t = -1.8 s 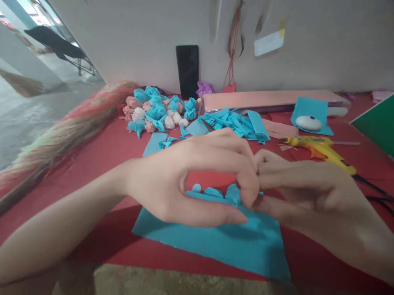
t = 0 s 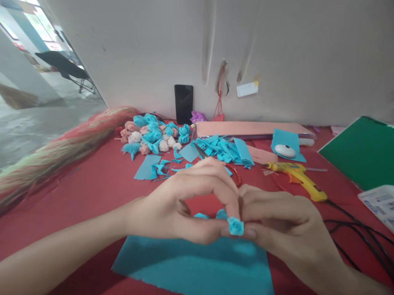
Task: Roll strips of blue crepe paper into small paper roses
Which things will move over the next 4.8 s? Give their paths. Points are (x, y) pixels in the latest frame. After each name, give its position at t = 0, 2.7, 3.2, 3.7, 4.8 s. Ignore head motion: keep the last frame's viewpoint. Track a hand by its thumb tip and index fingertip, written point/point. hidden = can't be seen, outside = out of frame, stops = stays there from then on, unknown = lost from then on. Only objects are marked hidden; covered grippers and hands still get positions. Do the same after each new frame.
small blue paper rose: (236, 226) (242, 217) (238, 219) (233, 221) (243, 205)
left hand: (236, 231)/(233, 232) (229, 225)/(232, 225) (232, 200)/(236, 227) (214, 205)/(265, 227) (237, 206)/(253, 200)
right hand: (222, 221)/(226, 242) (254, 220)/(254, 239) (247, 233)/(247, 248) (236, 226)/(236, 233) (241, 214)/(239, 225)

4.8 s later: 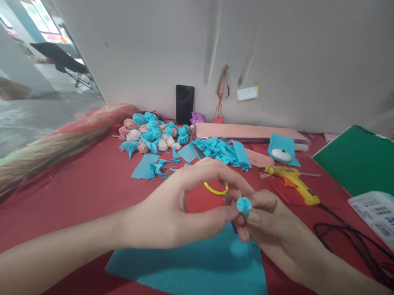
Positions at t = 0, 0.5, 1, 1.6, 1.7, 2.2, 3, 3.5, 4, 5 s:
small blue paper rose: (244, 206) (227, 229) (225, 229) (253, 248) (250, 235) (226, 210) (253, 196) (228, 194) stops
large blue crepe paper sheet: (197, 262) (197, 262) (197, 262) (197, 262) (197, 262) (197, 262) (197, 262) (197, 262) (197, 262) (201, 249)
small blue paper petal: hidden hidden hidden hidden hidden (183, 217) (207, 191) (219, 190) (220, 198) (218, 196)
left hand: (238, 207)/(254, 201) (226, 238)/(267, 242) (215, 243)/(266, 264) (244, 248)/(265, 225) (239, 252)/(260, 222) (186, 209)/(195, 211) (207, 189)/(206, 192) (223, 189)/(220, 184) (169, 229)/(179, 226) (172, 233)/(177, 221)
right hand: (242, 215)/(241, 225) (236, 242)/(238, 239) (226, 228)/(221, 259) (244, 239)/(229, 240) (238, 230)/(228, 233) (226, 209)/(219, 212) (243, 199)/(235, 205) (225, 199)/(224, 203) (228, 203)/(229, 197) (227, 201)/(228, 196)

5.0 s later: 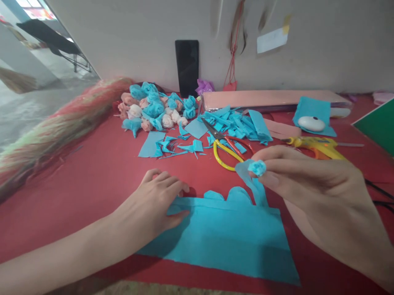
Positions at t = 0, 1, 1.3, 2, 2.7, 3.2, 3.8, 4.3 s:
large blue crepe paper sheet: (222, 236) (229, 246) (231, 249) (226, 234) stops
left hand: (184, 209)/(189, 198) (175, 245)/(189, 238) (170, 253)/(191, 238) (189, 203)/(197, 196) unknown
right hand: (252, 176)/(261, 167) (252, 175)/(260, 164) (257, 176)/(265, 166) (258, 180)/(273, 171) unknown

